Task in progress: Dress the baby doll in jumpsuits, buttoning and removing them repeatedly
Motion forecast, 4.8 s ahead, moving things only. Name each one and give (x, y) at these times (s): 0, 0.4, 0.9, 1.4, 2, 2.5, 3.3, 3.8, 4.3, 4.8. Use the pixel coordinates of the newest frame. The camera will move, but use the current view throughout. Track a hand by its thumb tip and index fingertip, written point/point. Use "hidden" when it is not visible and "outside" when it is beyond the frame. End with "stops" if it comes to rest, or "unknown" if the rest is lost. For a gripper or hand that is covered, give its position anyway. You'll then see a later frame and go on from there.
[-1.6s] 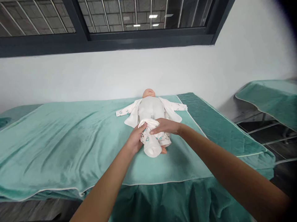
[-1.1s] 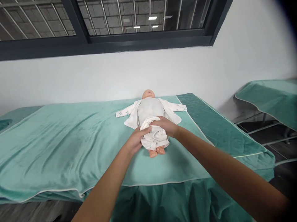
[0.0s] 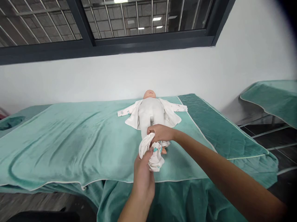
white patterned baby pants: (153, 152) (150, 157) (149, 155) (148, 147) (149, 143) (151, 145) (149, 147) (152, 133) (152, 130) (153, 132)
left hand: (154, 148)/(152, 141) (147, 155)/(145, 153) (147, 155)/(145, 147) (145, 149)/(142, 147) (141, 143)/(140, 138) (138, 143)/(140, 145) (141, 147)/(141, 147) (139, 121)/(138, 122) (138, 121)/(137, 122) (153, 119)/(149, 117)
right hand: (152, 143)/(150, 138) (151, 148)/(152, 144) (149, 145)/(153, 144) (153, 144)/(154, 141) (152, 140)/(152, 137) (161, 135)/(161, 137) (161, 145)/(166, 144) (162, 119)/(167, 121) (156, 109)/(158, 109) (159, 112)/(160, 113)

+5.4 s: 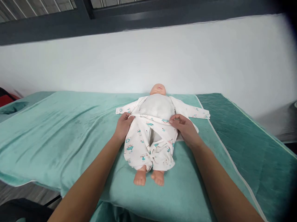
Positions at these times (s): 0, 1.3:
left hand: (135, 116)/(132, 118) (141, 108)/(141, 112)

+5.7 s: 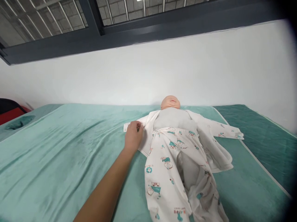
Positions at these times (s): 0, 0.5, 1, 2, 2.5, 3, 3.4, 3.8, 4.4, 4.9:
left hand: (142, 126)/(142, 125) (147, 128)/(144, 132) (137, 125)/(136, 124) (154, 128)/(155, 128) (160, 130)/(161, 130) (159, 125)/(159, 127) (159, 127)/(159, 129) (159, 128)/(160, 130) (157, 124)/(155, 126) (156, 129)/(154, 132)

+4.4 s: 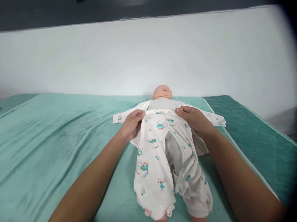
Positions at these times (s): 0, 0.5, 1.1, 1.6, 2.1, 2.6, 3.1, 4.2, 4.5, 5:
left hand: (147, 113)/(145, 116) (146, 119)/(144, 122) (147, 132)/(148, 129) (150, 128)/(150, 125) (150, 128)/(153, 120) (149, 133)/(153, 122) (150, 132)/(155, 122) (149, 122)/(152, 120) (144, 117)/(145, 114) (151, 117)/(152, 115)
right hand: (175, 109)/(180, 117) (185, 124)/(188, 128) (186, 134)/(185, 128) (185, 130)/(186, 126) (184, 129)/(186, 126) (185, 131)/(183, 129) (184, 128)/(184, 124) (180, 123)/(182, 118) (186, 114)/(186, 114) (177, 120)/(179, 116)

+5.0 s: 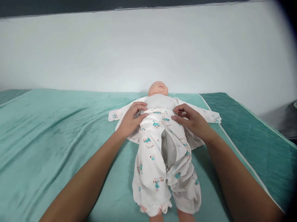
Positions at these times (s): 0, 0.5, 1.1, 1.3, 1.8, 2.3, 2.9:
white patterned baby pants: (164, 158) (164, 157) (165, 151) (166, 151) (165, 144) stops
left hand: (147, 114)/(148, 111) (148, 108)/(146, 109) (151, 101)/(151, 103) (153, 103)/(152, 104) (149, 97)/(148, 98) (150, 103)/(157, 97) (146, 109)/(150, 100)
right hand: (173, 117)/(175, 113) (171, 113)/(179, 117) (172, 102)/(176, 107) (173, 106)/(177, 110) (169, 99)/(171, 102) (172, 103)/(168, 98) (173, 105)/(166, 101)

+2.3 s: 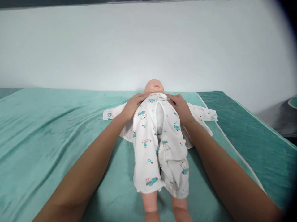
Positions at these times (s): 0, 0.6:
left hand: (145, 101)/(152, 96) (141, 108)/(146, 99)

